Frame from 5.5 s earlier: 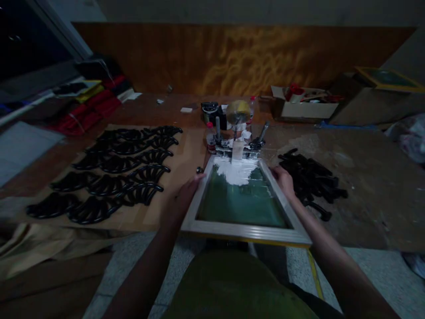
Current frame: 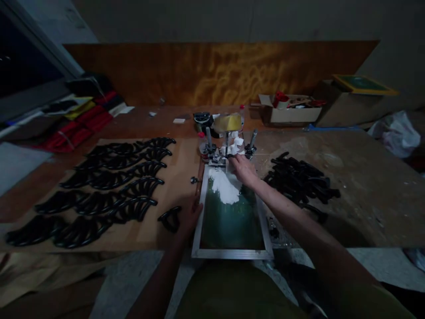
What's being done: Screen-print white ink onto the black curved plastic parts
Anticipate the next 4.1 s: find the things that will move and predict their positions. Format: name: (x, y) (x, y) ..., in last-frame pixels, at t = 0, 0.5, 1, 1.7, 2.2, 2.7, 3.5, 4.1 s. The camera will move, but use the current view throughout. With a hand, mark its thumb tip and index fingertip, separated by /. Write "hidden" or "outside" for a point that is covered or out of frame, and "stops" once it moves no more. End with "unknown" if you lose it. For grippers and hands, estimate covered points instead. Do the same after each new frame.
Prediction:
aluminium screen-printing frame with green mesh: (230, 209) (230, 209) (231, 211) (240, 169) (236, 166) (236, 166) (234, 206) (230, 210)
small wooden squeegee: (230, 165) (228, 187) (227, 197) (227, 156) (227, 156) (227, 156) (227, 156) (223, 192)
black curved plastic part: hidden hidden hidden (235, 192) (227, 210) (174, 215) stops
left hand: (204, 204)/(204, 197) (203, 204)/(202, 197) (203, 204)/(203, 198) (187, 165)/(197, 167) unknown
right hand: (234, 170)/(230, 161) (232, 189)/(230, 189) (234, 198)/(230, 198) (254, 178)/(253, 174) (234, 213)/(229, 210) (274, 194)/(272, 191) unknown

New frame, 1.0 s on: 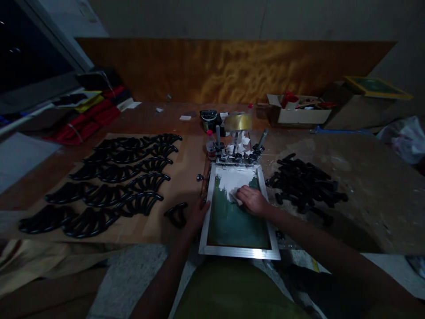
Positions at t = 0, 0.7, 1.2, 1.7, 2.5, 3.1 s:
aluminium screen-printing frame with green mesh: (238, 209) (252, 168) (248, 164) (248, 164) (245, 204) (237, 208)
small wooden squeegee: (237, 195) (243, 154) (243, 154) (243, 154) (243, 154) (237, 190)
black curved plastic part: hidden (240, 191) (232, 209) (180, 210) stops
left hand: (210, 201)/(209, 195) (198, 161)/(207, 164) unknown
right hand: (240, 197)/(237, 196) (261, 178)/(259, 174) (240, 211)/(235, 208) (279, 195)/(278, 191) unknown

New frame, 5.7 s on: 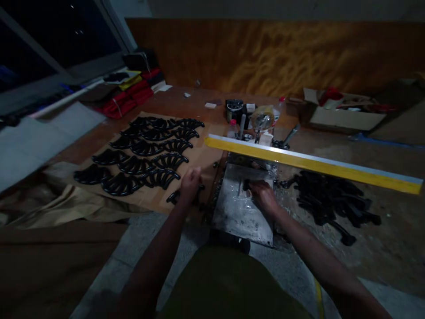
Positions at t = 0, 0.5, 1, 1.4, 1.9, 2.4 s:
aluminium screen-printing frame with green mesh: (284, 158) (264, 197) (248, 202) (249, 205) (259, 197) (278, 164)
small wooden squeegee: (265, 140) (265, 140) (254, 171) (251, 186) (271, 145) (271, 145)
left hand: (199, 168)/(201, 173) (216, 169)/(224, 173) (222, 191)/(221, 184) (222, 190)/(221, 184) (215, 171)/(223, 174) unknown
right hand: (252, 191)/(246, 187) (293, 175)/(291, 167) (258, 178)/(256, 177) (258, 190)/(252, 190) (281, 154)/(282, 144) (261, 191)/(259, 188)

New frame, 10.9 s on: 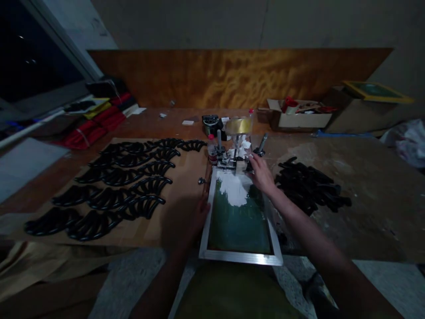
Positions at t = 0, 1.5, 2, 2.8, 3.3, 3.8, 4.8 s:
aluminium screen-printing frame with green mesh: (239, 214) (246, 202) (251, 170) (251, 170) (251, 170) (246, 200) (238, 213)
small wooden squeegee: (241, 166) (241, 166) (241, 166) (241, 166) (241, 166) (241, 166) (237, 194)
black curved plastic part: hidden hidden (239, 192) (196, 211) stops
black curved plastic part: hidden hidden hidden (277, 189) (240, 195) hidden hidden
left hand: (208, 203)/(209, 196) (200, 188)/(208, 188) (225, 197)/(229, 200) (193, 198)/(191, 204) (198, 174)/(199, 179) (197, 182)/(206, 185) (210, 206)/(208, 199)
right hand: (251, 173)/(249, 160) (258, 160)/(257, 150) (239, 203)/(239, 199) (273, 191)/(275, 184) (243, 197)/(247, 188) (265, 185)/(263, 186) (243, 196)/(239, 196)

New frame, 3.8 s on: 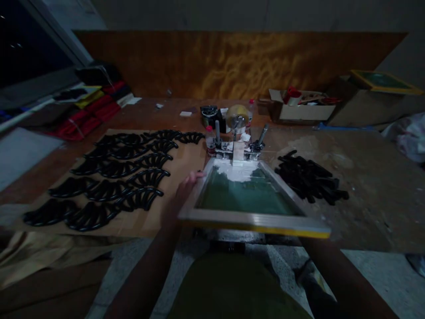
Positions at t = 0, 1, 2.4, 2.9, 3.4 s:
aluminium screen-printing frame with green mesh: (244, 192) (236, 205) (248, 161) (248, 161) (242, 201)
small wooden squeegee: (238, 152) (234, 186) (238, 144) stops
black curved plastic part: hidden hidden (288, 188) (243, 187) hidden
left hand: (194, 174)/(204, 177) (208, 198)/(206, 191) unknown
right hand: (264, 178)/(261, 179) (241, 189)/(237, 189) (280, 199)/(279, 192) (250, 189)/(244, 187) (269, 171)/(266, 163)

